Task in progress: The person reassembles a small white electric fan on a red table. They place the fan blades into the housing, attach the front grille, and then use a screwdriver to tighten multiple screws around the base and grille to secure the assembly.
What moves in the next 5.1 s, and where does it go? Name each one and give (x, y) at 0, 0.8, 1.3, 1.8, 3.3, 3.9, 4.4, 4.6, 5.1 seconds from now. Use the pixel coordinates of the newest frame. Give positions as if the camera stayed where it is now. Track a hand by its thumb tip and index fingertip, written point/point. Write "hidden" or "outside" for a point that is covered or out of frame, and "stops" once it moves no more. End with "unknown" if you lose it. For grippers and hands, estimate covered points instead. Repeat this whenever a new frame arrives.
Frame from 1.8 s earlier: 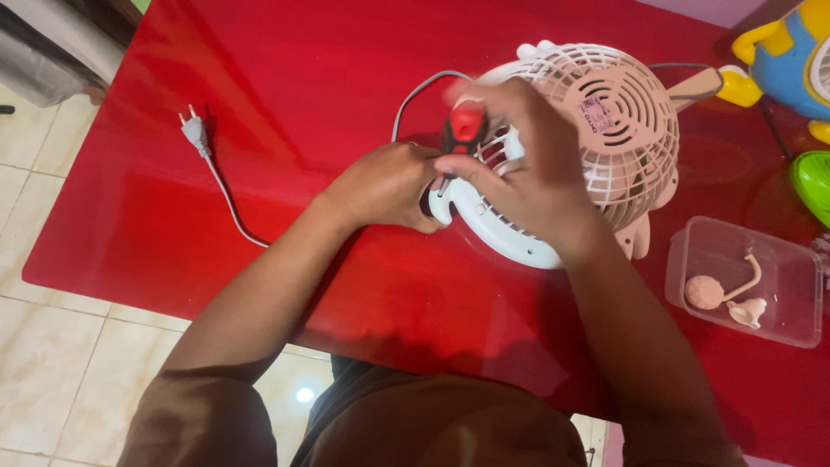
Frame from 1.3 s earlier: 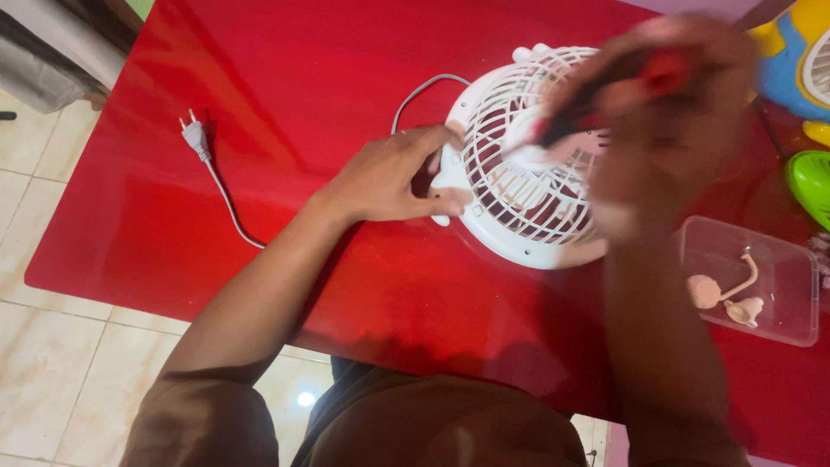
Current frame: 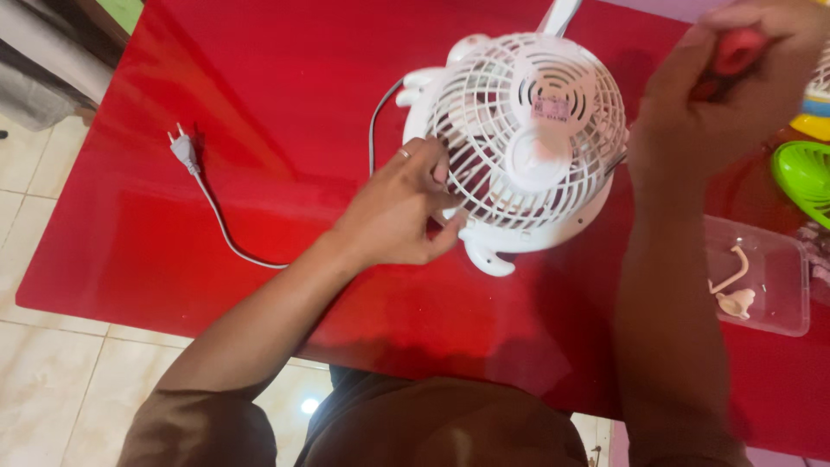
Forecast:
red and black screwdriver: (724, 67) (736, 57) (564, 142) (513, 166) (510, 188) (516, 189) (513, 185) (510, 186) (513, 176)
left hand: (460, 223)/(455, 210) (425, 169)/(441, 139) (489, 221)/(491, 196) (486, 221)/(484, 210) (495, 224)/(505, 182) (494, 220)/(494, 189) (497, 223)/(489, 189) (493, 218)/(490, 189) (409, 108)/(407, 98)
right hand: (709, 37)/(719, 33) (725, 21)/(732, 26) (601, 129)/(589, 116) (528, 157)/(526, 150) (531, 212)/(516, 175) (533, 211)/(528, 176) (514, 218)/(523, 171) (520, 220)/(509, 170) (490, 212)/(487, 188)

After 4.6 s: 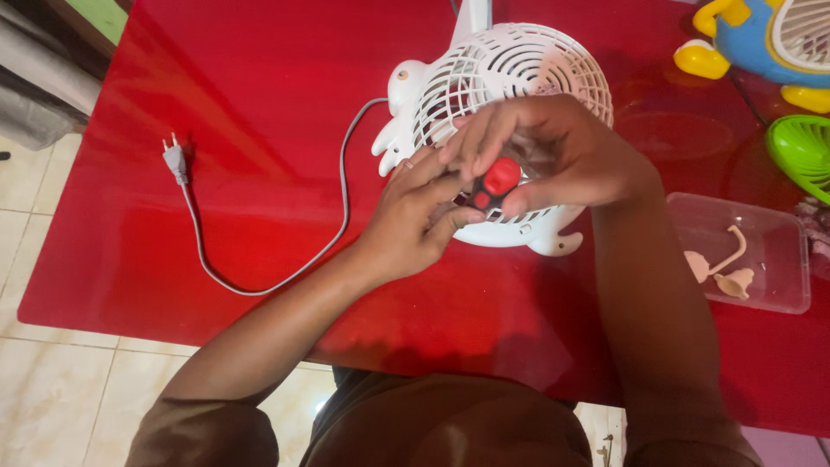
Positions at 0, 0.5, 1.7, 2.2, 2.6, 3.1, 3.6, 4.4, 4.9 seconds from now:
small white electric fan: (508, 135) (506, 135) (543, 149) stops
red and black screwdriver: (492, 188) (496, 177) (471, 147) (482, 151) (477, 164) (475, 141) (479, 151) stops
left hand: (481, 219)/(476, 191) (392, 112)/(390, 102) (468, 190)/(450, 181) (469, 195)/(448, 186) (465, 199)/(443, 188) (434, 232)/(448, 179) (435, 221)/(444, 187) (434, 223)/(444, 186) (442, 238)/(440, 187)
right hand: (504, 221)/(489, 172) (475, 214)/(470, 190) (459, 143)/(454, 147) (476, 178)/(473, 138) (487, 192)/(470, 137) (465, 145)/(468, 122) (481, 150)/(478, 139) (476, 130)/(472, 130) (478, 170)/(490, 136)

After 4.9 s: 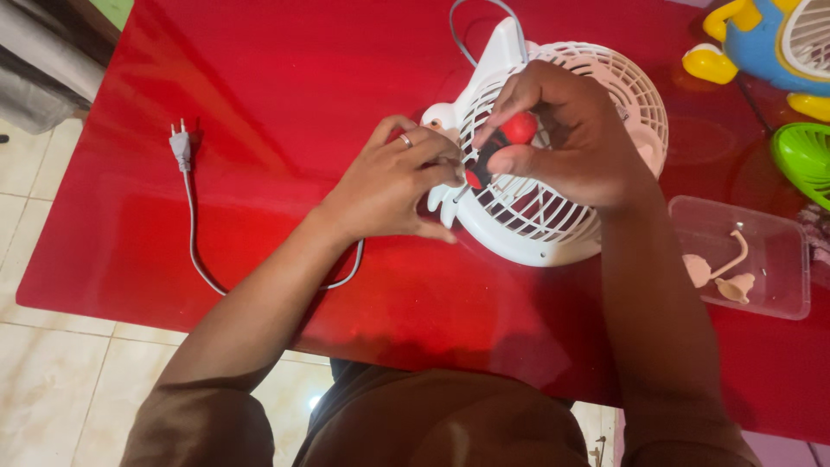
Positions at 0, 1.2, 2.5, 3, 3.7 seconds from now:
left hand: (450, 237)/(450, 186) (442, 213)/(464, 187) (450, 214)/(462, 184) (435, 149)/(440, 93) (440, 158)/(443, 102)
right hand: (496, 169)/(508, 136) (519, 128)/(499, 136) (479, 157)/(489, 146) (461, 178)/(478, 150) (494, 190)/(483, 150)

